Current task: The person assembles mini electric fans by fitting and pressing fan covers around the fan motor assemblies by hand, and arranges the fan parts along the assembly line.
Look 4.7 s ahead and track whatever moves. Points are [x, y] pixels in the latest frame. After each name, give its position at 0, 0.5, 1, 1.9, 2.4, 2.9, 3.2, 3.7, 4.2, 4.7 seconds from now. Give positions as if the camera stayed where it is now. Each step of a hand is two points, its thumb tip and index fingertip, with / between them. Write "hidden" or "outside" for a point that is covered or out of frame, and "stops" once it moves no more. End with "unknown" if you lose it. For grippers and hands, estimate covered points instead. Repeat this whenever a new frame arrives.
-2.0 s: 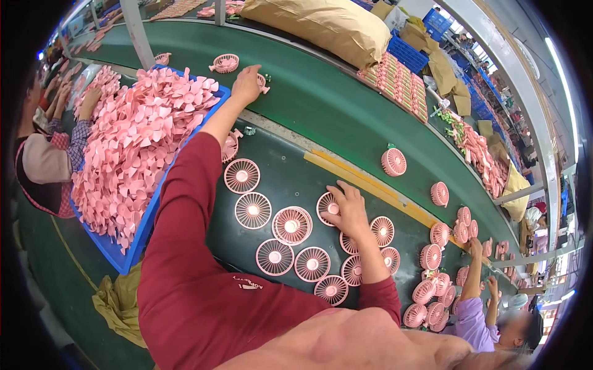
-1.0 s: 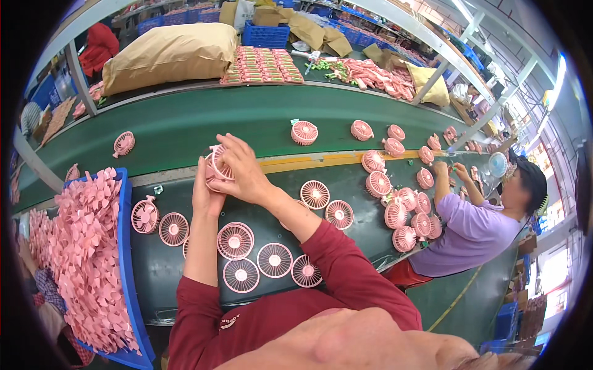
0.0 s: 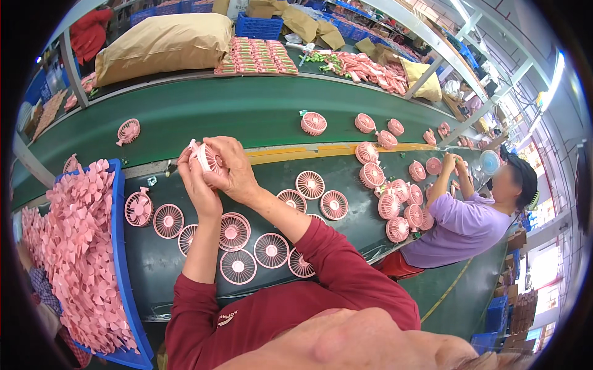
pink fan motor housing: [200, 159] [204, 160] [197, 162] [277, 121] stops
pink fan motor housing: [129, 131] [129, 131] [129, 131] [173, 139] [200, 149] [200, 172] [197, 162] [191, 168] [286, 130] [286, 130]
pink fan motor housing: [138, 209] [138, 209] [138, 209] [138, 209] [138, 209] [138, 209] [138, 209] [138, 209] [141, 206] [143, 192]
round pink fan cover: [210, 159] [212, 160] [207, 159] [290, 123] stops
round pink fan cover: [309, 185] [309, 185] [309, 185] [310, 182] [273, 149] [213, 167] [209, 158] [201, 166] [287, 127] [287, 127]
left hand: [190, 160]/[192, 146] [197, 159]/[194, 144] [207, 151]/[197, 144] [161, 137]/[159, 130] [189, 137]/[197, 130] [202, 148]/[215, 140] [204, 153]/[210, 141] [210, 150]/[204, 139] [135, 196]/[134, 184] [133, 185]/[133, 186]
right hand: [202, 173]/[209, 140] [208, 166]/[208, 139] [216, 139]/[212, 133] [304, 183]/[310, 168] [277, 143]/[275, 128] [217, 175]/[215, 138] [220, 165]/[215, 138] [221, 140]/[204, 147] [205, 174]/[200, 158] [179, 219]/[169, 203]

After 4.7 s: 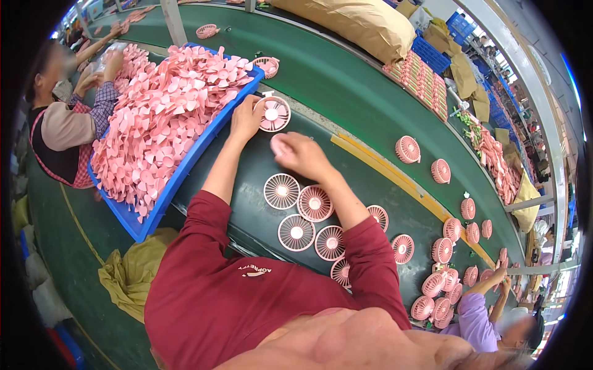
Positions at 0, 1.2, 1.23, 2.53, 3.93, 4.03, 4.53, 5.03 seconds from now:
pink fan motor housing: [272, 114] [315, 122] [315, 122] [438, 172] stops
pink fan motor housing: [266, 67] [266, 67] [266, 67] [332, 111] [345, 137] [352, 133] [428, 179] [428, 179]
round pink fan cover: [281, 146] [341, 125] [341, 125] [413, 140] stops
round pink fan cover: [315, 203] [315, 203] [315, 203] [342, 167] [351, 140] [358, 137] [432, 179] [432, 179]
left hand: [261, 101]/[259, 102] [316, 115]/[322, 113] [315, 114]/[321, 114] [323, 101]/[327, 103] [346, 127]/[344, 118] [351, 131]/[344, 118] [220, 130]/[355, 212] [230, 219]/[232, 212]
right hand: [280, 158]/[282, 139] [323, 129]/[330, 114] [321, 129]/[328, 115] [338, 172]/[336, 161] [357, 132]/[349, 122] [362, 127]/[358, 119] [363, 161]/[374, 148] [357, 157]/[369, 147]

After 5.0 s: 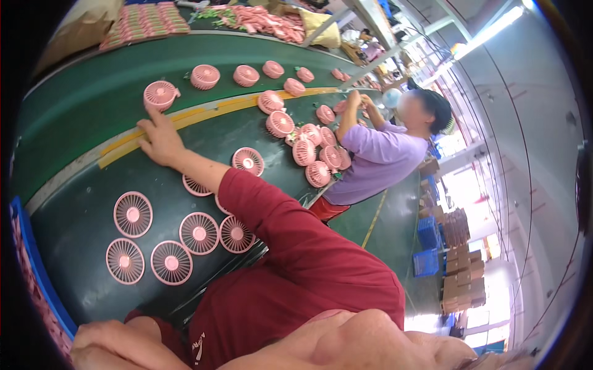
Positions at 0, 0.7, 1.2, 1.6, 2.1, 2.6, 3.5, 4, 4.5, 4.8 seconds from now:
round pink fan cover: [199, 233] [199, 233] [199, 233] [199, 233] [199, 233] [202, 227] [168, 195] [160, 191] [166, 196] [171, 198]
round pink fan cover: [171, 263] [171, 263] [171, 263] [171, 263] [171, 263] [170, 256] [143, 231] [142, 232] [150, 236] [155, 239]
right hand: [139, 144]/[140, 125] [144, 138]/[147, 124] [142, 138]/[145, 124] [141, 140]/[144, 125] [140, 138]/[141, 124] [139, 133]/[139, 119] [231, 152]/[233, 138] [230, 151]/[234, 139] [236, 149]/[238, 138] [232, 149]/[233, 137]

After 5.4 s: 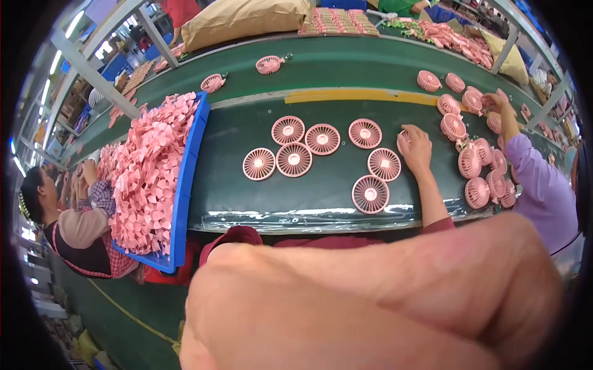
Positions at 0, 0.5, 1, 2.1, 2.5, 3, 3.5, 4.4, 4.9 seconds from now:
pink fan motor housing: [270, 64] [270, 64] [270, 64] [270, 64] [270, 64] [270, 64] [270, 64] [339, 60] [340, 58]
round pink fan cover: [406, 142] [404, 142] [402, 142] [403, 142] [401, 139] [403, 142] [405, 140] [402, 132] [427, 132]
left hand: [299, 335]/[295, 353] [305, 275]/[291, 300] [263, 204]/[240, 223] [112, 196]/[96, 147] [103, 199]/[78, 182] [129, 94]/[43, 114] [282, 32]/[274, 8] [335, 66]/[332, 59] [326, 62]/[333, 62]

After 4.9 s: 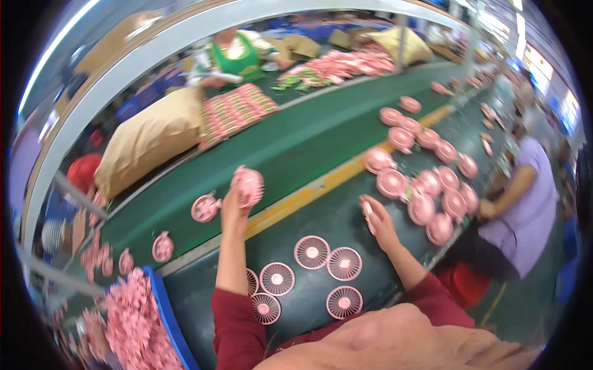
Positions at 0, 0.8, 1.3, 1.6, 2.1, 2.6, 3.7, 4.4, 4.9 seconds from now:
pink fan motor housing: [247, 188] [270, 252] [256, 251] [252, 246] [355, 146] stops
pink fan motor housing: [205, 208] [205, 208] [205, 208] [205, 208] [205, 208] [252, 181] [255, 239] [245, 240] [248, 236]
round pink fan cover: [369, 217] [274, 244] [261, 246] [259, 241] [349, 145] stops
round pink fan cover: [312, 252] [312, 252] [312, 252] [312, 252] [312, 252] [310, 244] [258, 240] [257, 240] [258, 235]
left hand: [235, 183]/[241, 176] [240, 232]/[254, 218] [239, 250]/[241, 233] [246, 248]/[246, 232] [251, 202]/[236, 186] [253, 187]/[238, 180] [239, 227]/[250, 218] [251, 243]/[247, 231] [240, 237]/[237, 226]
right hand: [366, 214]/[363, 198] [271, 236]/[261, 218] [261, 265]/[251, 223] [263, 251]/[254, 224] [303, 200]/[299, 177] [316, 244]/[308, 226] [257, 253]/[243, 226] [256, 225]/[239, 221] [255, 246]/[243, 217]

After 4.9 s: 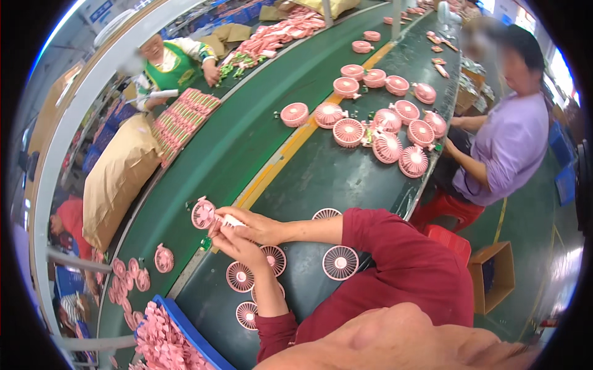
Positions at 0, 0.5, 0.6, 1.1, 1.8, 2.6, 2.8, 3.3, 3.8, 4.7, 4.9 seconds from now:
pink fan motor housing: [227, 225] [224, 224] [226, 224] [252, 172] [267, 173] [287, 125] stops
pink fan motor housing: [203, 214] [203, 214] [203, 214] [203, 214] [203, 214] [235, 173] [238, 172] [241, 212] [235, 222] [232, 219] [230, 208]
round pink fan cover: [233, 220] [229, 221] [230, 221] [254, 171] [268, 171] [286, 123] stops
round pink fan cover: [327, 219] [327, 219] [327, 219] [327, 219] [327, 219] [324, 230] [320, 214] [231, 214] [228, 228] [223, 222] [224, 211]
left hand: [222, 229]/[216, 220] [215, 233]/[213, 224] [214, 233]/[213, 223] [244, 214]/[237, 206] [268, 217]/[266, 211] [228, 180]/[219, 178] [224, 179]/[219, 181] [209, 219]/[220, 202] [212, 232]/[214, 220] [226, 226]/[214, 222] [224, 214]/[212, 212]
right hand: [234, 232]/[218, 210] [232, 235]/[215, 212] [232, 234]/[215, 213] [243, 190]/[243, 165] [262, 188]/[253, 164] [331, 236]/[315, 214] [322, 221]/[311, 200] [235, 210]/[222, 194] [235, 245]/[216, 211] [236, 219]/[221, 217] [230, 204]/[221, 210]

